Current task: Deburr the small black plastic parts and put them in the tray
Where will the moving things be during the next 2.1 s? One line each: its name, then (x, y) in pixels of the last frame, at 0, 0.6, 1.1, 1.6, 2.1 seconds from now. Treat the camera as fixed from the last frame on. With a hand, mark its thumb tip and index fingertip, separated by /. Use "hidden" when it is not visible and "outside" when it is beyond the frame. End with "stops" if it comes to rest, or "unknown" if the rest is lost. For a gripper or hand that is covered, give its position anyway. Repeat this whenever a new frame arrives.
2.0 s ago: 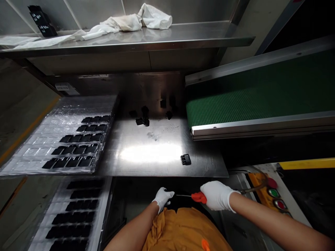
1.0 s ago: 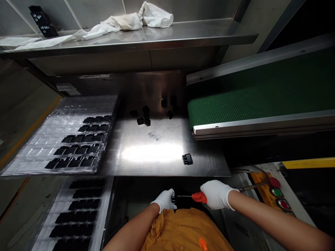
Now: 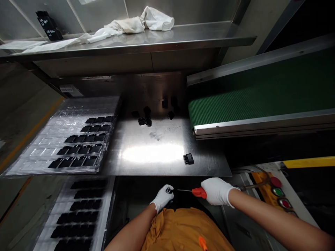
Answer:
left hand: (174, 197)/(173, 190) (162, 183)/(162, 187) (169, 186)/(167, 187) (175, 199)/(176, 184) (170, 192)/(169, 186)
right hand: (211, 200)/(208, 196) (205, 204)/(207, 199) (202, 201)/(206, 197) (204, 197)/(205, 194) (206, 198)/(204, 196)

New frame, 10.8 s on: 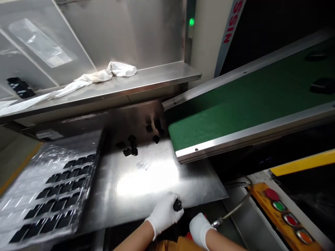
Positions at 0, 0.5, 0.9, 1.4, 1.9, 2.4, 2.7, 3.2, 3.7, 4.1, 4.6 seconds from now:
orange air blow gun: (189, 237) (197, 243) (199, 239) (198, 236) (196, 233) (196, 235) (197, 245) (197, 240) (196, 238) (195, 231) (195, 230)
small black plastic part: (177, 205) (179, 241) (177, 237) (170, 233) (174, 237) (172, 236) (172, 233) (170, 230) (175, 230) stops
left hand: (179, 212)/(180, 204) (179, 249)/(176, 234) (178, 248)/(175, 236) (176, 237)/(169, 232) (173, 226)/(170, 230) (169, 225)/(172, 227) (166, 225)/(169, 225) (165, 224)/(169, 223) (178, 225)/(173, 223) (175, 240)/(175, 229) (177, 239)/(174, 227)
right hand: (196, 239)/(195, 236) (208, 242)/(205, 238) (211, 241)/(207, 236) (209, 238)/(206, 235) (207, 237)/(205, 233) (208, 238)/(205, 235) (207, 247)/(205, 243) (208, 241)/(205, 237) (208, 241)/(204, 236) (206, 235)/(204, 231) (206, 232)/(204, 229)

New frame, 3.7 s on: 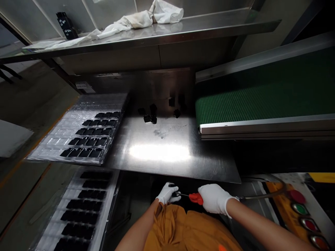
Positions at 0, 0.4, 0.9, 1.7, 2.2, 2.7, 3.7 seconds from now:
small black plastic part: (174, 191) (173, 190) (175, 191) (165, 188) stops
left hand: (179, 186)/(175, 184) (175, 196)/(176, 188) (177, 196)/(176, 186) (165, 181)/(167, 181) (164, 180)/(167, 180) (171, 185)/(167, 184) (172, 189)/(168, 186)

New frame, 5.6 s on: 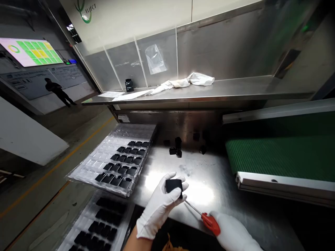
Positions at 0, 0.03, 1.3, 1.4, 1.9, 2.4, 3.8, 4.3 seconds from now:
orange air blow gun: (210, 223) (210, 222) (206, 214) (206, 214) (206, 215) outside outside (219, 219)
small black plastic part: (174, 188) (174, 188) (180, 194) (179, 194) (175, 193) (178, 232) (174, 231) (164, 224)
left hand: (181, 189)/(174, 175) (182, 190)/(175, 175) (183, 198)/(177, 175) (182, 196)/(177, 175) (182, 198)/(177, 183) (179, 247)/(183, 233) (176, 221)/(174, 222) (166, 208)/(168, 212)

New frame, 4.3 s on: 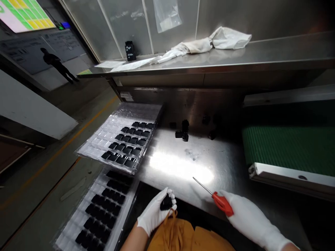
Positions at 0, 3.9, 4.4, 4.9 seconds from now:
orange air blow gun: (222, 204) hidden hidden (208, 191)
small black plastic part: (166, 203) hidden hidden (151, 158)

